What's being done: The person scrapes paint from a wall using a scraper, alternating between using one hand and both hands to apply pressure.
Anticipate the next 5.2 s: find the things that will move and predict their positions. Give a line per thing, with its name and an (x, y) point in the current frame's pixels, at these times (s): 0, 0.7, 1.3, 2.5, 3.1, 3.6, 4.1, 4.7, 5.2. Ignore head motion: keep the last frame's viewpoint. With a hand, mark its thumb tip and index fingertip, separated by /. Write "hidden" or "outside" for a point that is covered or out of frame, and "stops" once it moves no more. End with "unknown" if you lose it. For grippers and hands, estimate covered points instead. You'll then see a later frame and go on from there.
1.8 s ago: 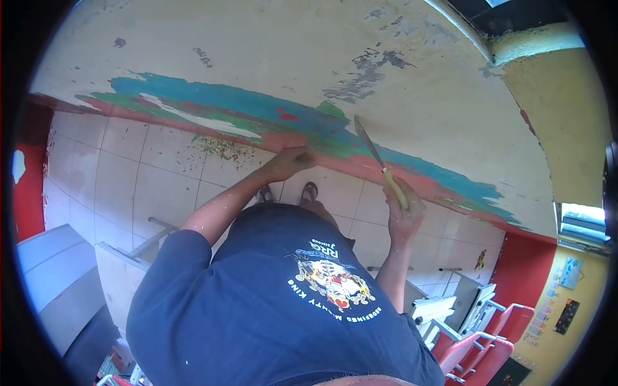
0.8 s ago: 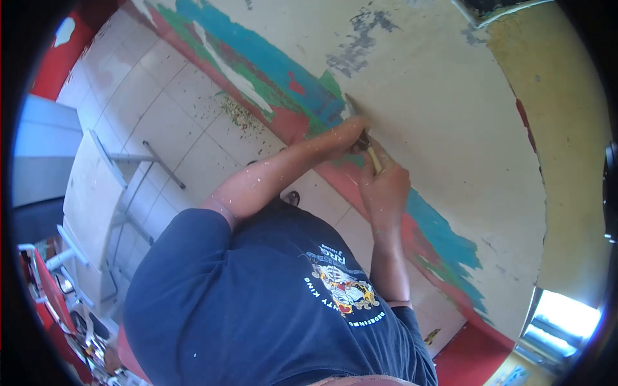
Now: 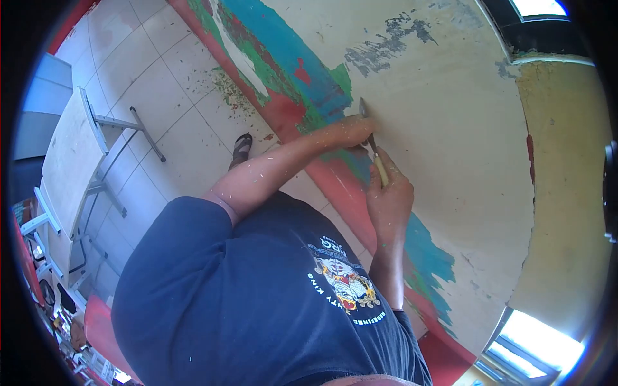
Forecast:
metal paint scraper with yellowish handle: (372, 142) (368, 138) (365, 130) (361, 110) (321, 139) (273, 152) (322, 129) (341, 115) (336, 110)
left hand: (376, 122)/(373, 132) (362, 126)/(356, 127) (361, 117)/(358, 120) (365, 104)/(357, 110) (326, 121)/(333, 127) (282, 140)/(290, 140) (330, 111)/(333, 120) (344, 101)/(345, 107) (336, 96)/(343, 103)
right hand: (378, 167)/(384, 148) (366, 162)/(372, 143) (362, 157)/(368, 135) (358, 145)/(365, 123) (305, 167)/(313, 157) (273, 144)/(269, 143) (323, 129)/(324, 133) (338, 123)/(346, 121) (336, 119)/(347, 113)

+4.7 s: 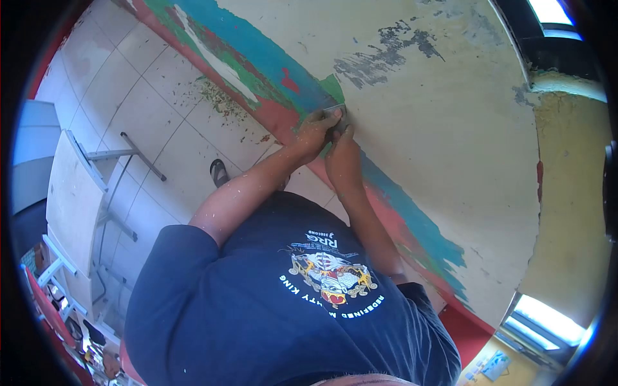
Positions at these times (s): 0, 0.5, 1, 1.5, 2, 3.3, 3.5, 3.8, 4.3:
right hand: (335, 136)/(344, 132) (333, 133)/(343, 122) (340, 134)/(349, 129) (335, 134)/(342, 131) (330, 134)/(337, 129) (332, 126)/(337, 124) stops

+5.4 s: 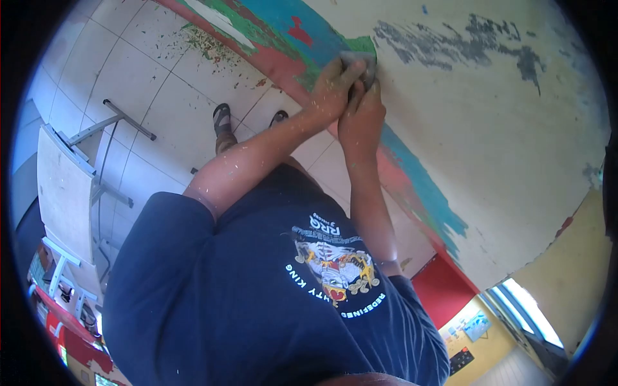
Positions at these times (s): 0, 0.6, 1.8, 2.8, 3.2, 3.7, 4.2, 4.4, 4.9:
metal paint scraper with yellowish handle: (359, 77) (360, 84) (361, 85) (356, 85) (364, 78) (356, 85) (357, 81) (345, 79) (278, 98)
left hand: (359, 69)/(357, 82) (363, 67)/(361, 78) (364, 67)/(364, 82) (356, 67)/(355, 81) (363, 59)/(364, 69) (356, 65)/(357, 82) (350, 62)/(359, 73) (343, 61)/(348, 64) (286, 79)/(283, 68)
right hand: (356, 83)/(359, 85) (361, 88)/(361, 87) (362, 89)/(364, 91) (356, 88)/(357, 86) (362, 84)/(367, 78) (356, 87)/(356, 90) (358, 84)/(361, 84) (355, 88)/(360, 86) (283, 107)/(270, 108)

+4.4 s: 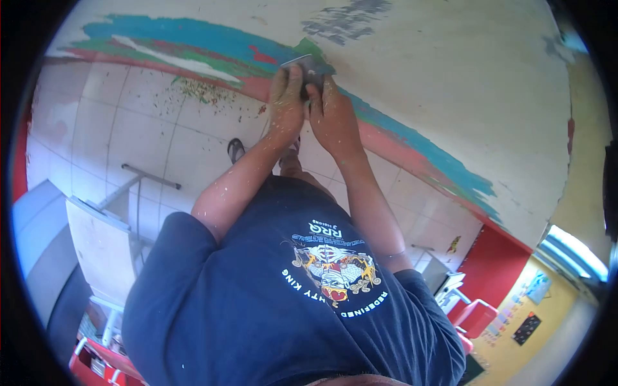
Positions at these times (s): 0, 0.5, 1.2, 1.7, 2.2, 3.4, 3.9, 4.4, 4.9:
metal paint scraper with yellowish handle: (307, 82) (255, 118) (261, 78) (246, 54) (239, 58) (242, 57) (249, 59) (249, 59) (268, 64)
left hand: (297, 67)/(307, 68) (253, 101)/(251, 93) (267, 63)/(269, 52) (268, 50)/(271, 54) (262, 55)/(253, 61) (270, 56)/(259, 60) (267, 58)/(255, 61) (271, 57)/(254, 61) (285, 66)/(277, 67)
right hand: (316, 86)/(323, 83) (262, 124)/(253, 129) (272, 75)/(261, 70) (251, 54)/(271, 52) (262, 54)/(265, 48) (274, 55)/(268, 45) (270, 55)/(266, 48) (265, 54)/(277, 51) (281, 64)/(281, 59)

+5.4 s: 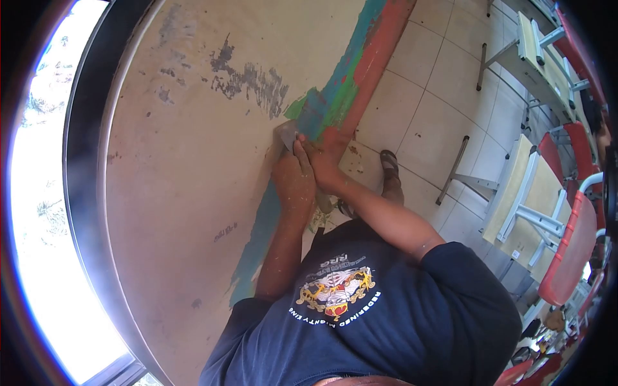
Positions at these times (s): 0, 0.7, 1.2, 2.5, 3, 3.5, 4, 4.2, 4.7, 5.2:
metal paint scraper with yellowish handle: (301, 158) (301, 158) (301, 159) (293, 154) (291, 149) (299, 153) (295, 143) (298, 152) (300, 153) (293, 152)
right hand: (299, 142)/(297, 132) (296, 146)/(294, 138) (298, 141)/(293, 141) (299, 134)/(296, 148) (298, 126)/(297, 146) (302, 131)/(302, 153) (301, 119)/(302, 145) (302, 129)/(303, 151) stops

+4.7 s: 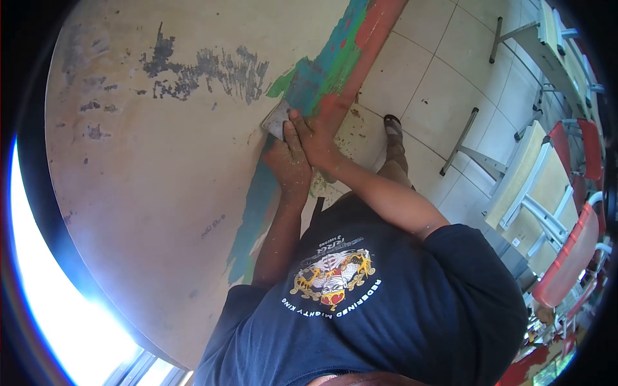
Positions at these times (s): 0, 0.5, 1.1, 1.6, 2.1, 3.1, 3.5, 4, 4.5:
metal paint scraper with yellowish handle: (290, 135) (281, 135) (282, 138) (283, 136) (282, 132) (290, 131) (330, 110) (312, 57) (309, 53)
left hand: (289, 124)/(295, 125) (284, 125)/(291, 123) (284, 128)/(290, 125) (288, 125)/(292, 125) (285, 120)/(296, 128) (284, 123)/(294, 127) (306, 105)/(315, 93) (292, 58)/(304, 53) (293, 66)/(307, 40)
right hand: (292, 112)/(294, 136) (287, 112)/(292, 136) (286, 114)/(295, 133) (286, 111)/(294, 134) (287, 105)/(297, 129) (285, 109)/(295, 127) (333, 112)/(322, 119) (325, 55)/(304, 46) (322, 62)/(310, 49)

